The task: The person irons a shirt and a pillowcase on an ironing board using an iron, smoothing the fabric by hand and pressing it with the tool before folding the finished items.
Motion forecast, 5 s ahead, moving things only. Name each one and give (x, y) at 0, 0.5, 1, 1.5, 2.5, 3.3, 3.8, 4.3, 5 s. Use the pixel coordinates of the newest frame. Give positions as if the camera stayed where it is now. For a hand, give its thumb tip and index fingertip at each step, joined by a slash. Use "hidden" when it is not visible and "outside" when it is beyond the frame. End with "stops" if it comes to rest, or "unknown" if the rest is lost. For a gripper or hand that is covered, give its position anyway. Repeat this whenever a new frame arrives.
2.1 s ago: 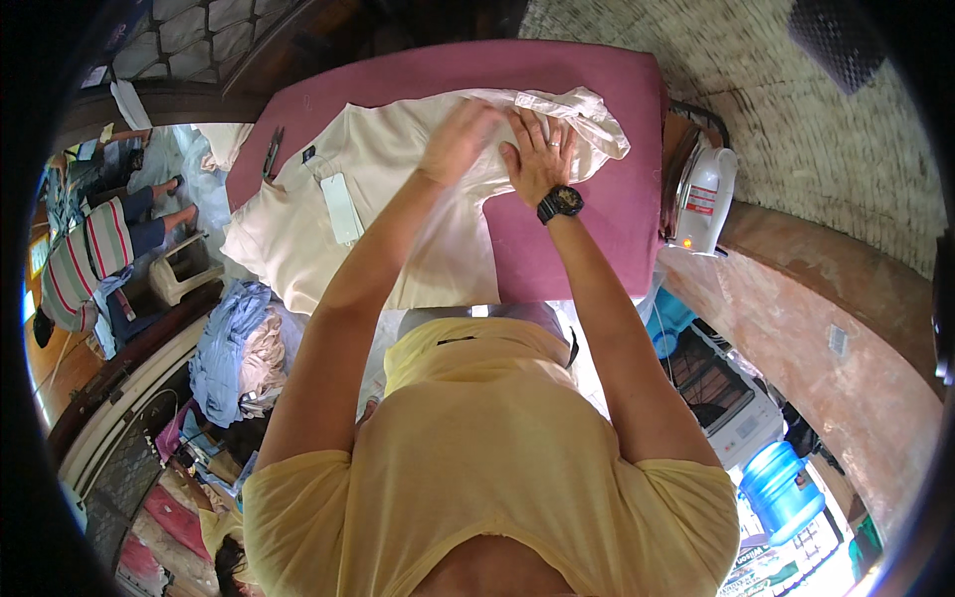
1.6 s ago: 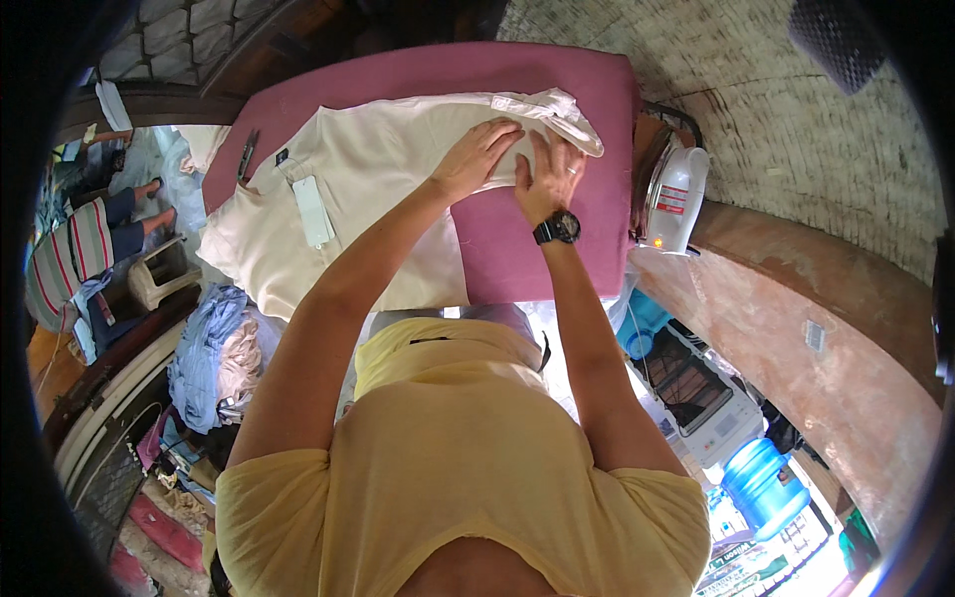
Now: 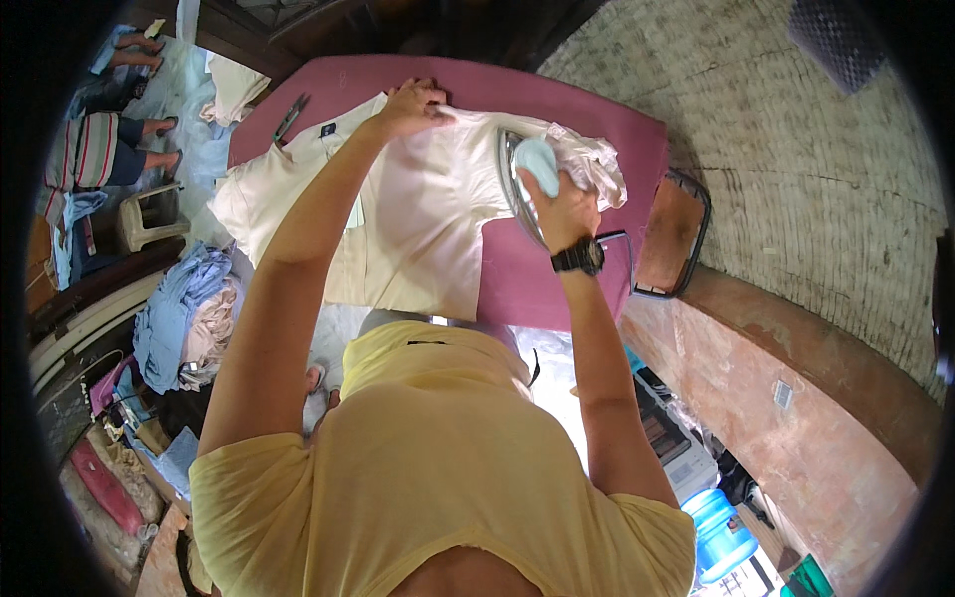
white and light blue iron: (537, 191) (567, 190) (518, 198) (487, 161) (439, 123) (436, 119) (539, 186) (561, 230) (558, 214)
left hand: (448, 123)/(440, 101) (447, 120)/(439, 104) (449, 116)/(443, 104) (421, 116)/(417, 99) (411, 76)/(407, 83) (409, 72)/(409, 80) (413, 82)/(416, 82) (415, 82)/(411, 81) (420, 112)/(408, 106)
right hand: (519, 173)/(552, 181) (555, 160)/(583, 157) (507, 185)/(533, 178) (477, 135)/(506, 143) (433, 88)/(469, 102) (431, 91)/(468, 101) (539, 163)/(568, 161) (571, 201)/(585, 209) (564, 193)/(584, 195)

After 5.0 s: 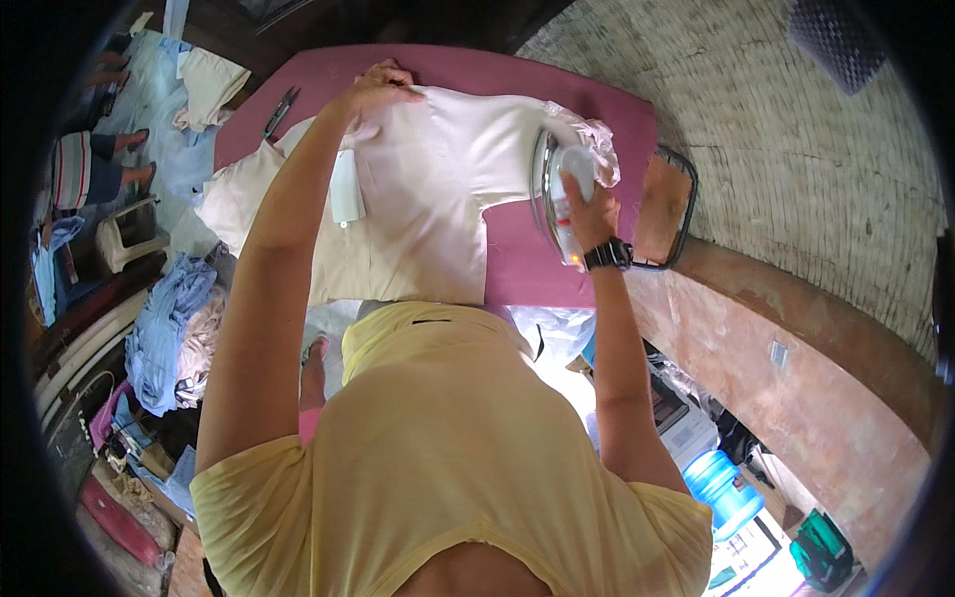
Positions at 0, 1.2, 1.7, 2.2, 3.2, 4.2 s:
cream long-sleeved shirt: (400, 191) (400, 191) (398, 196) (373, 233) (187, 452) (110, 221)
white and light blue iron: (566, 197) (460, 121) (642, 249) (665, 224) (674, 237) (674, 237)
left hand: (417, 100)/(404, 94) (405, 61)/(404, 67) (403, 105)/(403, 90) (386, 184)/(376, 186) (138, 563)/(116, 537) unknown
right hand: (567, 176)/(584, 176) (445, 100)/(476, 104) (648, 221)/(648, 233) (680, 192)/(682, 215) (273, 305)/(259, 293) outside

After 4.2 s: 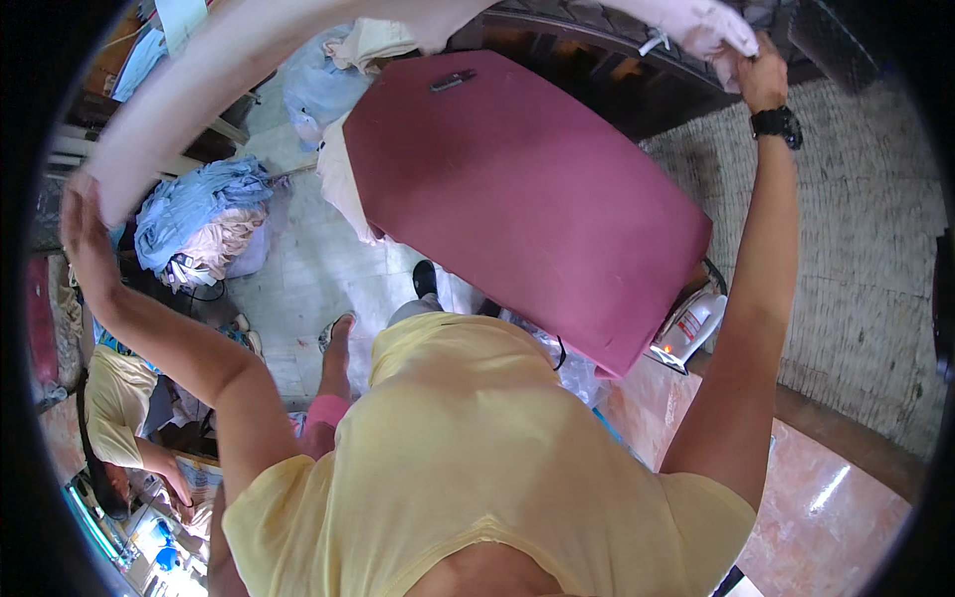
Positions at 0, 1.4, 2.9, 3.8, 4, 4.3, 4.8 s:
cream long-sleeved shirt: (321, 22) (522, 191) (525, 193) (529, 197) (532, 199) (533, 203) (542, 205)
right hand: (734, 49)/(738, 29) (650, 207)/(651, 216) (597, 256)/(601, 263) (597, 250)/(600, 258) (599, 251)/(601, 258) (592, 251)/(593, 259) (587, 247)/(591, 256)

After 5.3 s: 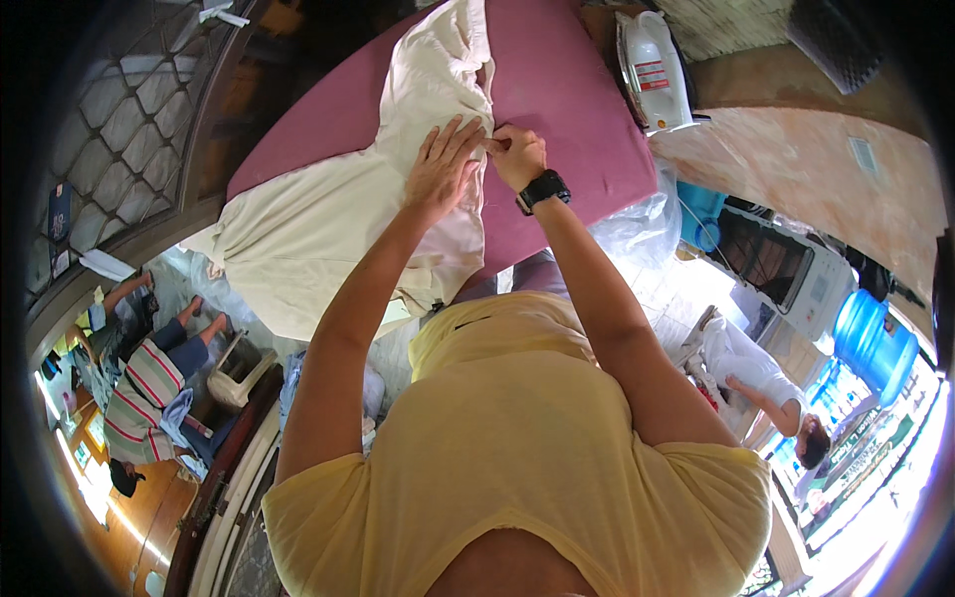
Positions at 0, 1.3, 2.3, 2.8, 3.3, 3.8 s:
left hand: (475, 163)/(481, 133) (368, 117)/(358, 120) (472, 173)/(484, 149) (475, 179)/(488, 146) (477, 183)/(489, 147) (484, 187)/(492, 147)
right hand: (485, 140)/(497, 139) (485, 155)/(507, 142) (489, 155)/(506, 146) (483, 169)/(499, 157) (489, 171)/(490, 164) (490, 181)/(497, 181)

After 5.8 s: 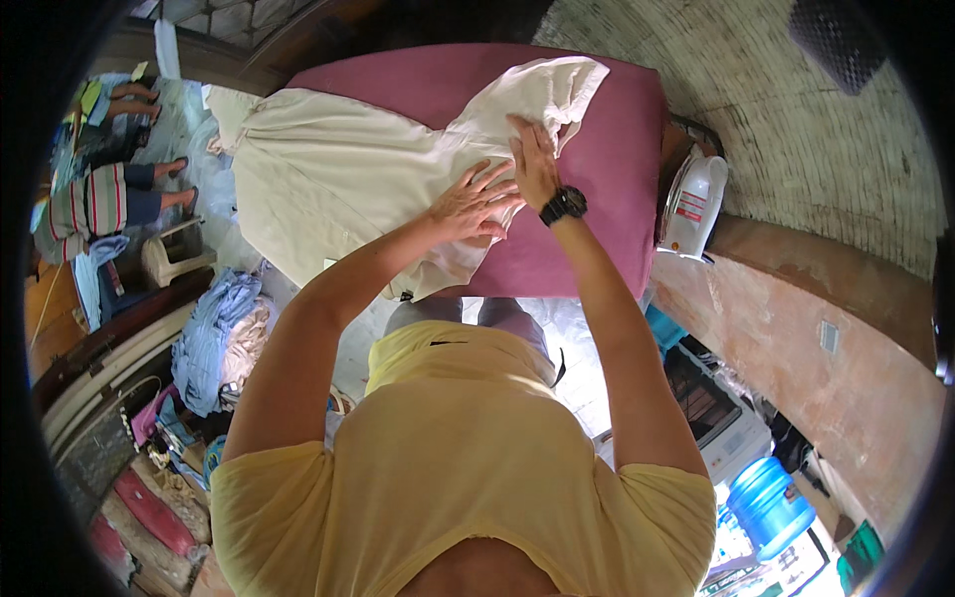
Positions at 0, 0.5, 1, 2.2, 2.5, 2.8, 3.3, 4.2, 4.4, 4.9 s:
cream long-sleeved shirt: (400, 179) (400, 179) (400, 179) (400, 179) (418, 179) (415, 177) (396, 182) (396, 182) (396, 182) (415, 197)
white and light blue iron: (692, 204) (692, 204) (695, 208) (502, 210) (516, 209) (526, 180) (522, 118) (461, 116) (462, 143) (504, 204)
left hand: (502, 240)/(526, 197) (507, 237)/(527, 199) (507, 235)/(522, 201) (487, 108)/(470, 94) (547, 82)/(525, 63) (573, 74)/(574, 71) (462, 115)/(449, 106) (422, 117)/(423, 108) (414, 102)/(416, 104) (558, 108)/(572, 114)
right hand: (514, 142)/(513, 118) (528, 128)/(543, 96) (714, 173)/(708, 190) (495, 186)/(525, 188) (513, 181)/(522, 189) (530, 148)/(541, 163) (516, 82)/(532, 108) (448, 83)/(472, 100) (446, 116)/(467, 125) (481, 189)/(510, 201)

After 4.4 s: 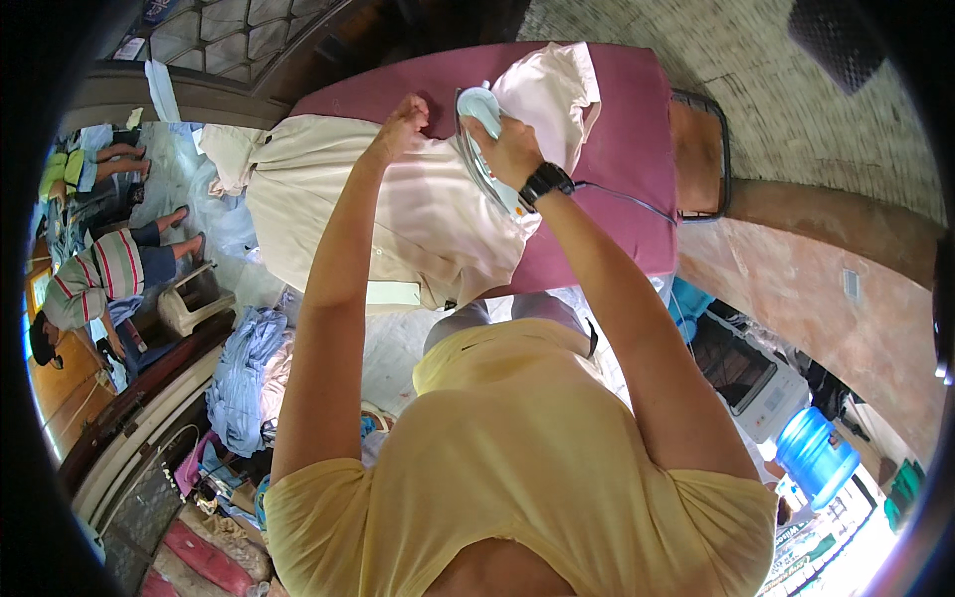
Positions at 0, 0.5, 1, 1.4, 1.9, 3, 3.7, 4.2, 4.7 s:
cream long-sleeved shirt: (418, 197) (444, 206) (445, 203) (423, 198) stops
white and light blue iron: (489, 146) (540, 201) (576, 195) (560, 173) (554, 122) (480, 122) (486, 153) (544, 153) (548, 207)
left hand: (424, 113)/(426, 114) (570, 100)/(585, 104) (594, 97)/(609, 95) (535, 84)/(508, 59) (521, 53)/(541, 22) (427, 110)/(430, 102) (440, 118)/(442, 101) (457, 99)/(443, 106) (459, 101)/(445, 108)
right hand: (465, 122)/(484, 128) (513, 189)/(538, 197) (563, 164)/(572, 181) (538, 144)/(550, 161) (538, 85)/(549, 109) (453, 87)/(477, 102) (467, 120)/(491, 130) (549, 112)/(561, 118) (550, 178)/(559, 187)

